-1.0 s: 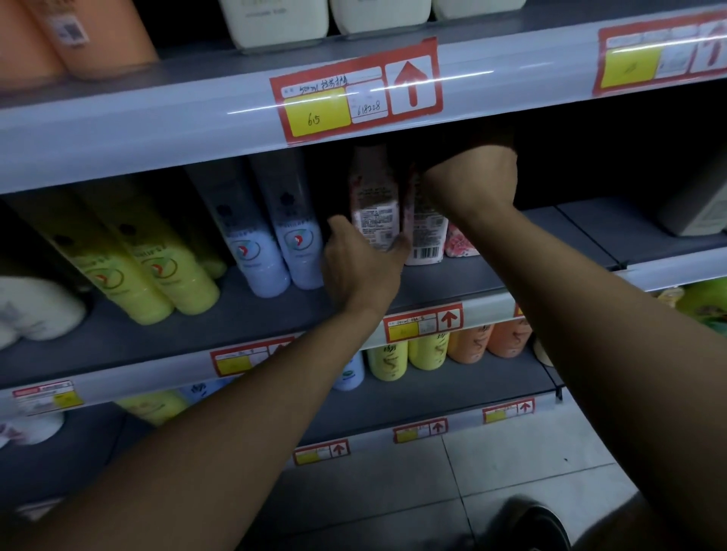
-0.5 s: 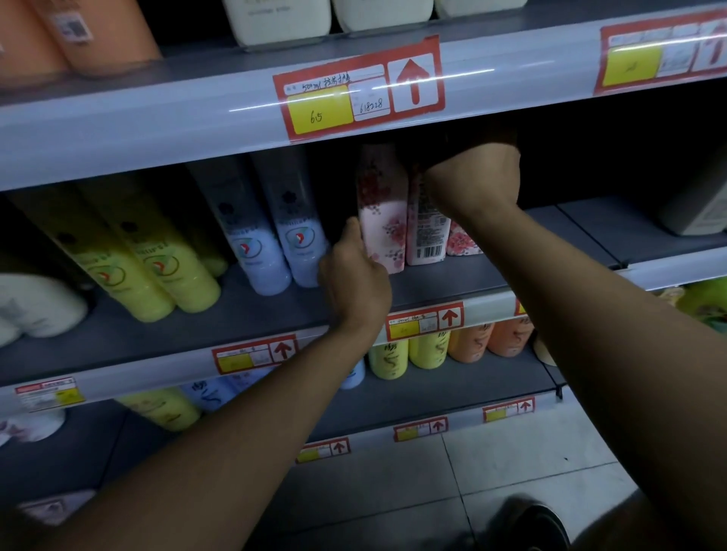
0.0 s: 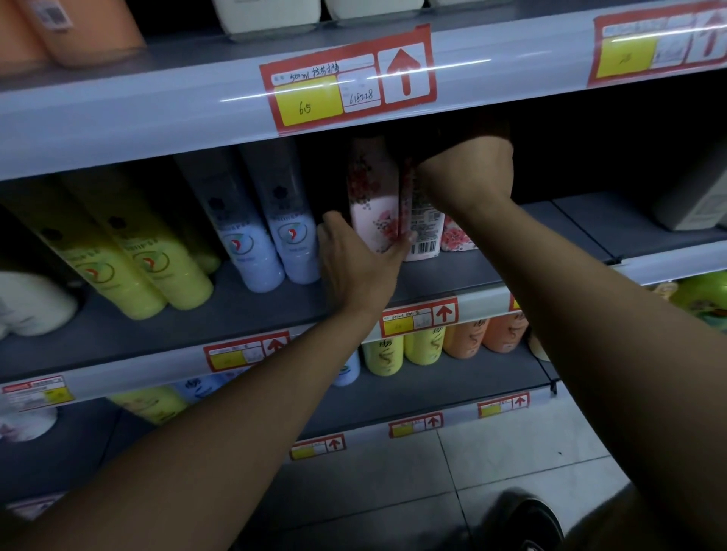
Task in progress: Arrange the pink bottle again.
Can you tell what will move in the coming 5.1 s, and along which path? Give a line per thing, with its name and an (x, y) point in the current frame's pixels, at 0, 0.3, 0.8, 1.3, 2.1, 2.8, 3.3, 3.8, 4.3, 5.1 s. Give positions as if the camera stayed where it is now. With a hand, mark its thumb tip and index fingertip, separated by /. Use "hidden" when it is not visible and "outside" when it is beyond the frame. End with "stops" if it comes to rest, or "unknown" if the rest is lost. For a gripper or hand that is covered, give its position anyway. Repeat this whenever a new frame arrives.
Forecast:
pink floral bottle: (456, 226) (456, 226) (456, 226) (456, 226) (456, 226) (456, 226) (456, 226) (456, 226) (456, 226) (509, 192)
left hand: (411, 232)/(355, 228) (383, 232)/(354, 230) (353, 242)/(350, 233) (376, 237)/(353, 232) (385, 226)/(354, 225) (384, 225)/(352, 225) (385, 225)/(351, 225) (384, 227)/(350, 227) (374, 244)/(348, 232) (382, 264)/(369, 248)
right hand: (428, 141)/(431, 157) (437, 145)/(432, 160) (424, 167)/(441, 175) (435, 148)/(425, 161) (429, 147)/(437, 169) (427, 161)/(444, 177) (422, 155)/(439, 175) (412, 157)/(424, 167) (460, 164)/(482, 188) (488, 196)/(503, 182)

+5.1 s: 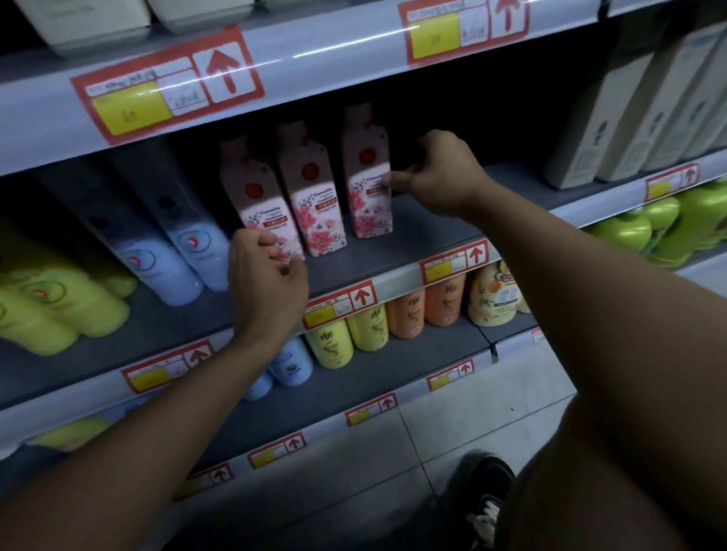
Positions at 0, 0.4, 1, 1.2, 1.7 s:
pink floral bottle: (367, 173) (365, 173) (355, 173) stops
left hand: (293, 259)/(274, 245) (295, 244)/(249, 234) (311, 222)/(257, 229) (310, 220)/(255, 227) (308, 229)/(260, 230)
right hand: (379, 179)/(395, 165) (372, 181)/(380, 167) (354, 196)/(364, 180) (351, 196)/(363, 182) (347, 199)/(381, 177)

